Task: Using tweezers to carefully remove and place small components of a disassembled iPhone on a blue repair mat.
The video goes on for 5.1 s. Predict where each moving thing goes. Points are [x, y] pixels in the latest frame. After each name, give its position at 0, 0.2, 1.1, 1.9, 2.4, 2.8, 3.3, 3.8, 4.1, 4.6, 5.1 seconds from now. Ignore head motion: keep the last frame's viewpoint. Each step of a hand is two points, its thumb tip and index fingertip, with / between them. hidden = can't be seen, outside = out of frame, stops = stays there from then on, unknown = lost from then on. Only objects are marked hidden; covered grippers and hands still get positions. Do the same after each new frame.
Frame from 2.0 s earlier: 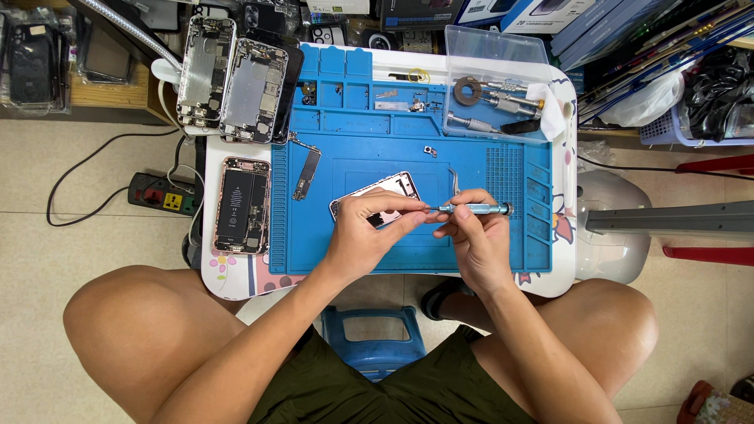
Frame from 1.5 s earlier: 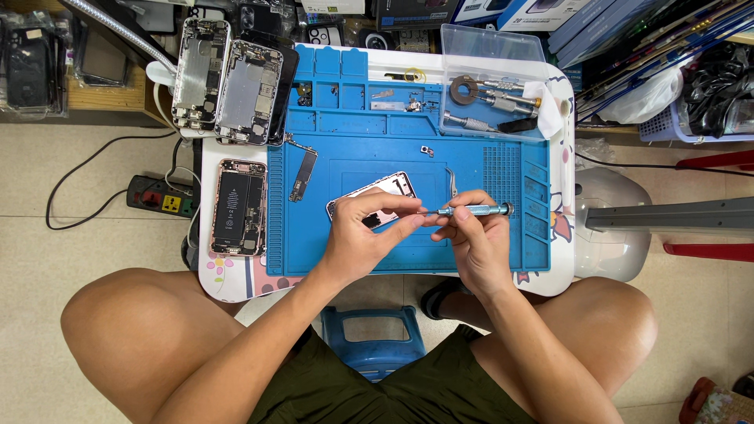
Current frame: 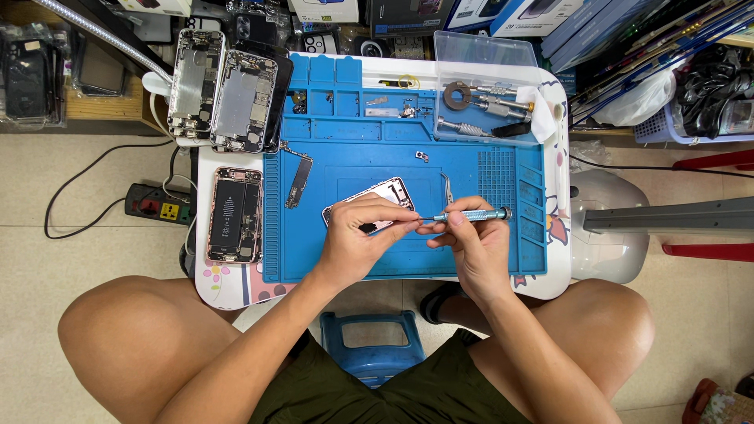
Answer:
rose-gold empty iPhone housing: [369, 206] [369, 206] [371, 206] [383, 213] [388, 217] stops
light-blue precision screwdriver: [469, 216] [469, 217] [479, 201] [471, 199] [472, 202] [464, 204] [453, 203] [445, 204] [452, 220] [436, 241] [428, 240]
left hand: [417, 219]/[420, 215] [416, 221]/[420, 214] [379, 231]/[380, 198] [386, 225]/[392, 224] [390, 235]/[390, 228] [387, 228]/[390, 228] [386, 227]/[388, 228] [387, 228]/[390, 228] [388, 231]/[389, 227] [387, 233]/[390, 228] [388, 224]/[390, 226]
right hand: [451, 214]/[447, 212] [451, 214]/[446, 212] [467, 194]/[461, 195] [455, 192]/[448, 194] [460, 194]/[450, 199] [457, 197]/[451, 202] [437, 196]/[440, 203] [434, 196]/[437, 205] [452, 196]/[449, 214] [426, 219]/[426, 239] [416, 220]/[419, 238]

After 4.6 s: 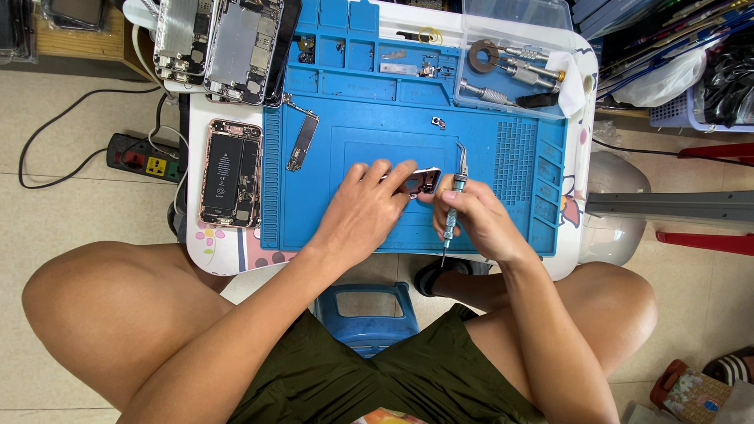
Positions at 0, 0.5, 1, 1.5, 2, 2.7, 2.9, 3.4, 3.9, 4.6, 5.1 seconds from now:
light-blue precision screwdriver: [452, 216] [444, 214] [462, 197] [459, 177] [447, 171] [446, 171] [446, 171] [446, 171] [442, 172] [429, 165] [425, 159]
right hand: [444, 192]/[442, 213] [433, 192]/[434, 211] [458, 179]/[450, 192] [444, 166]/[448, 178] [431, 161]/[439, 175] [430, 160]/[437, 174] [431, 159]/[437, 175] [430, 160]/[437, 174] [426, 163]/[437, 174] [412, 157]/[410, 141] [411, 151]/[418, 124]

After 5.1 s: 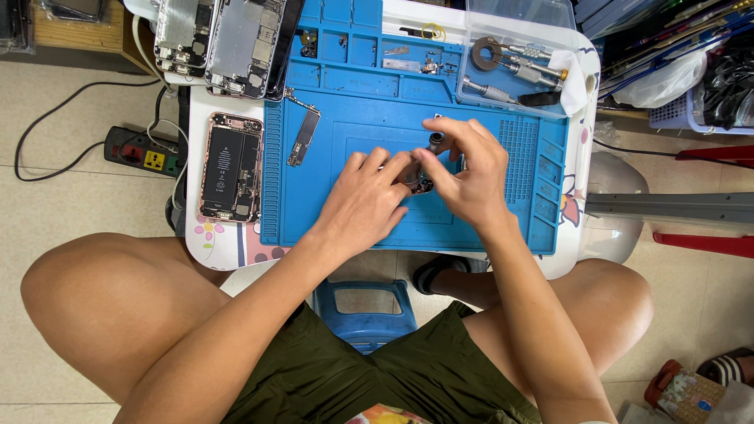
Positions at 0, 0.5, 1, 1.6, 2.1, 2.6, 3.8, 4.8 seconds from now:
left hand: [402, 207]/[399, 195] [399, 194]/[402, 195] stops
right hand: [416, 148]/[424, 121] [429, 145]/[430, 126] [422, 146]/[429, 123] [434, 144]/[434, 126] [429, 151]/[427, 128] [425, 154]/[433, 130] [426, 153]/[430, 136] [429, 151]/[424, 127]

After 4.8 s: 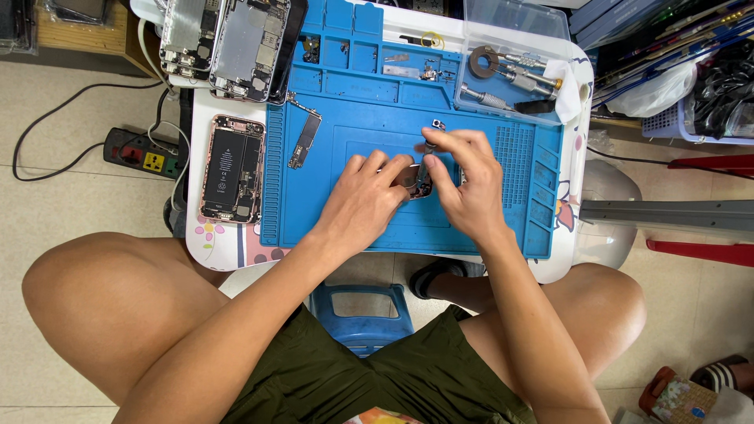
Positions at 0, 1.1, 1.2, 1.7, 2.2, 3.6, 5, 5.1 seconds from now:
rose-gold empty iPhone housing: [395, 184] [399, 186] [398, 186] [402, 188] [405, 168] [401, 216] [398, 222] [398, 223]
light-blue precision screwdriver: [425, 164] [433, 164] [432, 163] [474, 171] [491, 170] [455, 198] stops
left hand: [398, 195]/[399, 198] [401, 196]/[399, 197] [402, 197]/[399, 197] [401, 194]/[401, 196] [412, 191]/[408, 183] [422, 188]/[421, 180] [416, 191]/[417, 185] [417, 192]/[419, 185]
right hand: [427, 155]/[423, 132] [426, 165]/[439, 146] [429, 168]/[437, 150] [471, 164]/[494, 140] [471, 171]/[469, 148] [427, 189]/[421, 180] stops

